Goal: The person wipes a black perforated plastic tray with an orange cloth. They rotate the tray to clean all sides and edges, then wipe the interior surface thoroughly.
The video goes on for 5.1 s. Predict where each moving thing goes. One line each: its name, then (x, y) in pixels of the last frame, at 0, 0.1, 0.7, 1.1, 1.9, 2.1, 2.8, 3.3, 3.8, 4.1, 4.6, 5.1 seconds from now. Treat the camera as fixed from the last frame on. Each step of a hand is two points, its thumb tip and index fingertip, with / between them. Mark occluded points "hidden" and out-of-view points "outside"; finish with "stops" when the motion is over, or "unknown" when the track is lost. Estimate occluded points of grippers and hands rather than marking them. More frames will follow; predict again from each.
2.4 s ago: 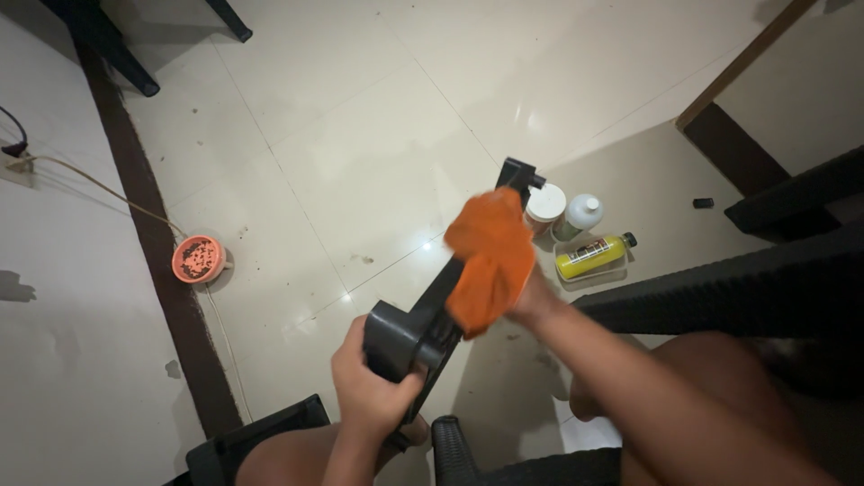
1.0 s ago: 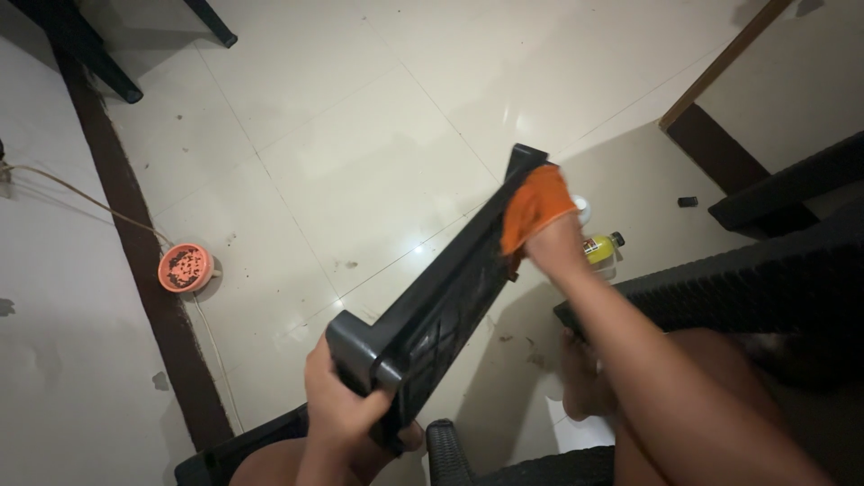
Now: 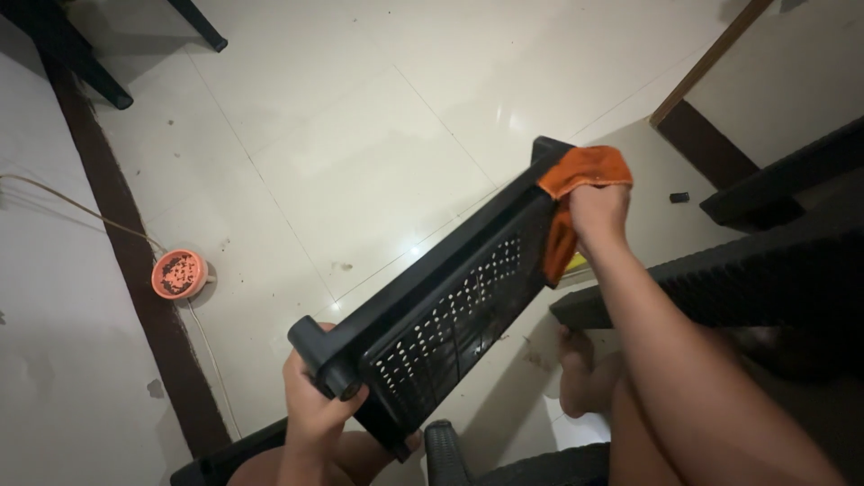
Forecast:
black perforated plastic tray: (445, 300) (447, 301) (459, 288) (450, 220) (430, 353) (429, 346) (426, 324) (433, 337) (426, 317) stops
orange cloth: (578, 182) (585, 181) (579, 182) (462, 256) (423, 289) (417, 307) (458, 256) (442, 271) (475, 257) (460, 262) (480, 247) (462, 254)
left hand: (361, 380)/(347, 345) (363, 385)/(346, 346) (322, 353)/(312, 290) (469, 336)/(435, 296) (379, 305)/(377, 284) (372, 312)/(378, 286) (385, 311)/(398, 282) (397, 310)/(410, 284) (404, 311)/(401, 295) (404, 312)/(406, 301) (381, 317)/(386, 304) (392, 327)/(397, 314)
right hand: (571, 168)/(569, 160) (576, 172)/(578, 164) (565, 175)/(568, 176) (441, 265)/(447, 266) (432, 334)/(415, 301) (415, 337)/(392, 308) (464, 249)/(453, 231) (424, 294)/(424, 261) (478, 248)/(490, 222) (450, 276)/(448, 243) (490, 241)/(485, 241) (445, 269)/(447, 227)

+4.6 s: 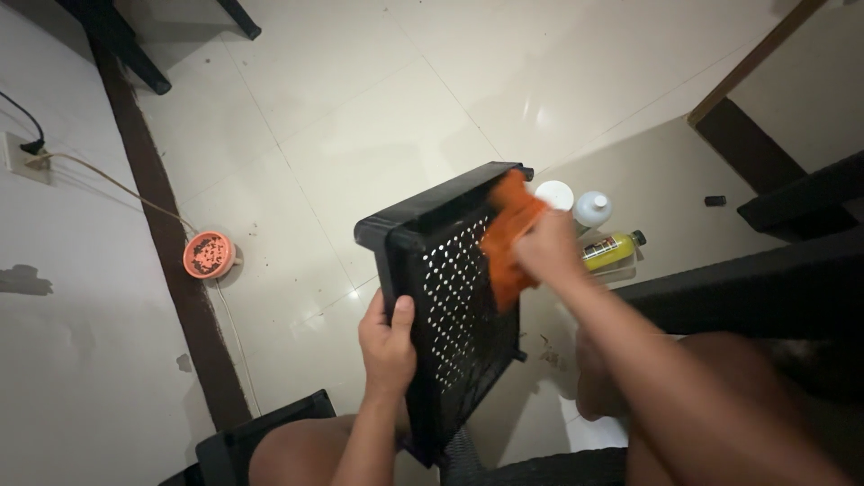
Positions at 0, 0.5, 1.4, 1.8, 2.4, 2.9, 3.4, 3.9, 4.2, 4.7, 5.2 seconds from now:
black perforated plastic tray: (452, 300) (455, 305) (444, 286) (455, 295) (442, 285) (470, 280) (460, 285) (406, 277) (408, 285) stops
orange cloth: (510, 236) (494, 240) (568, 212) (540, 216) (556, 244) (546, 244) (547, 241) (554, 262) (567, 276) (568, 284) (566, 287)
left hand: (408, 297)/(413, 285) (420, 307)/(424, 295) (398, 301)/(400, 287) (424, 314)/(425, 301) (397, 305)/(393, 286) (436, 327)/(435, 308) (427, 321)/(427, 307) (371, 301)/(373, 295) stops
right hand: (521, 231)/(516, 231) (476, 255)/(481, 212) (577, 180)/(564, 179) (530, 204)/(535, 189) (549, 227)/(533, 176) (553, 229)/(537, 198) (548, 213)/(548, 207) (541, 203)/(523, 202) (534, 235)/(530, 233) (529, 235)/(549, 232) (528, 257)/(541, 248)

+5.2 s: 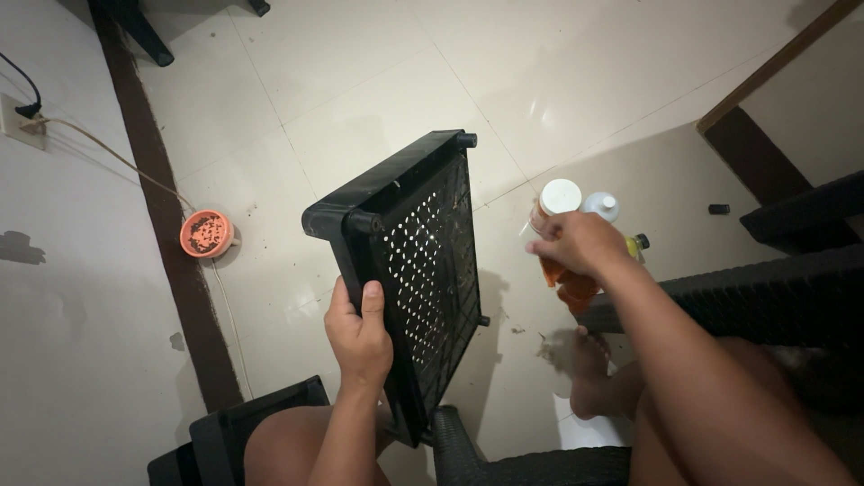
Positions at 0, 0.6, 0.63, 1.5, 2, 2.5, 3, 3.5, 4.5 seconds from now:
black perforated plastic tray: (412, 274) (414, 277) (414, 277) (417, 274) (417, 276) (414, 279) (444, 280) (474, 281) (406, 265)
orange cloth: (570, 282) (562, 279) (563, 279) (563, 277) (546, 264) (471, 213) (509, 220) (527, 226) (518, 262)
left hand: (372, 282)/(378, 278) (379, 282)/(383, 280) (379, 282)/(383, 280) (384, 280)/(386, 280) (386, 277)/(387, 270) (430, 294)/(418, 286) (457, 295)/(444, 286) (483, 318)/(466, 306) (420, 280)/(410, 269)
right hand: (533, 250)/(546, 242) (545, 248)/(529, 206) (541, 245)/(530, 214) (534, 240)/(533, 224) (530, 216)/(536, 231) (503, 233)/(476, 246) (491, 261)/(486, 244) (556, 184)/(535, 189) (508, 245)/(514, 245)

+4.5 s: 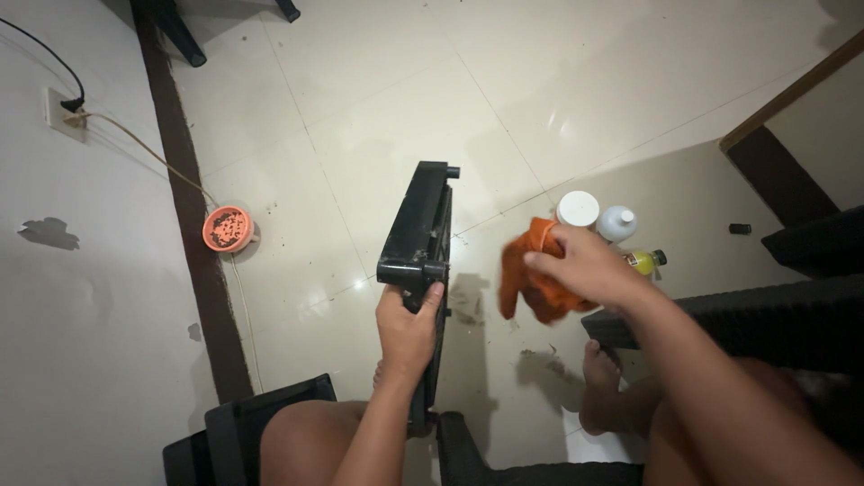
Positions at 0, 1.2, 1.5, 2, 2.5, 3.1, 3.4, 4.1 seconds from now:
black perforated plastic tray: (425, 270) (457, 271) (443, 262) (417, 259) (412, 262) (415, 260) (418, 264) (412, 279)
orange cloth: (536, 274) (526, 306) (532, 321) (521, 307) (551, 315) (549, 316) (542, 308) hidden
left hand: (438, 286)/(428, 274) (493, 316)/(485, 301) (474, 315)/(471, 299) (448, 317)/(446, 305) (446, 299)/(439, 288) (452, 297)/(439, 288) (454, 302)/(444, 286) (456, 313)/(448, 297)
right hand: (527, 257)/(533, 256) (499, 240)/(492, 261) (488, 270)/(488, 282) (488, 320)/(505, 321) (518, 285)/(506, 278) (510, 290)/(529, 296) (520, 266)/(517, 262) (491, 300)/(446, 248)

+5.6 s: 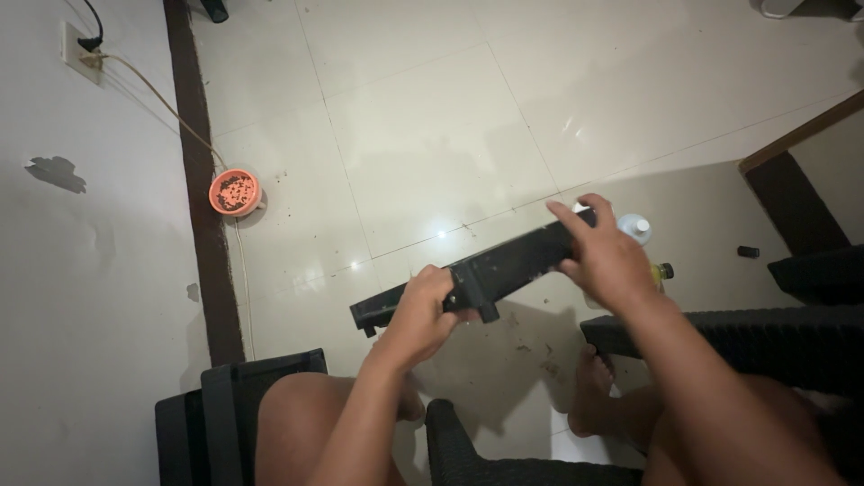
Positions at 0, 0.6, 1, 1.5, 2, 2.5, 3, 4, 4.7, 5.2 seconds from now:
orange cloth: hidden (589, 323) (563, 335) (584, 332) (543, 279) (580, 288) (579, 290) (586, 320) stops
left hand: (473, 314)/(473, 295) (437, 275)/(393, 233) (467, 277)/(468, 269) (390, 256)/(389, 256) (442, 260)/(398, 249) (394, 250)/(412, 246) (411, 252)/(407, 257) (438, 253)/(421, 263) (413, 245)/(406, 232) (416, 254)/(409, 273)
right hand: (562, 269)/(552, 207) (549, 275)/(558, 236) (521, 292)/(526, 251) (542, 282)/(547, 242) (531, 298)/(532, 254) (555, 284)/(552, 237) (553, 284)/(550, 241) (549, 277)/(552, 234) (555, 274)/(550, 231) (555, 282)/(552, 238)

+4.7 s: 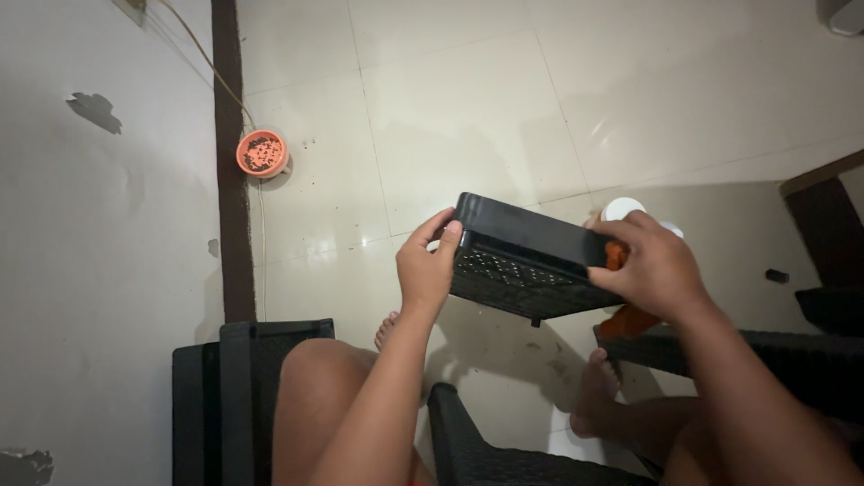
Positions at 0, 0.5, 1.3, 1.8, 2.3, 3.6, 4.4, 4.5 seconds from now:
black perforated plastic tray: (529, 259) (526, 268) (523, 285) (524, 283) (523, 286) (526, 286) (536, 263) (534, 258)
orange cloth: (624, 319) (625, 322) (627, 320) (621, 318) (619, 320) (612, 280) stops
left hand: (454, 222)/(447, 209) (453, 233)/(442, 252) (454, 226)/(451, 237) (459, 225)/(455, 237) (462, 228)/(455, 239) (489, 250)/(476, 243) (499, 253)/(500, 257) (495, 251)/(496, 254)
right hand: (594, 272)/(594, 228) (591, 280)/(593, 235) (590, 288)/(583, 245) (587, 288)/(581, 244) (585, 288)/(577, 244) (590, 280)/(578, 236) (594, 253)/(601, 218) (600, 244)/(617, 222)

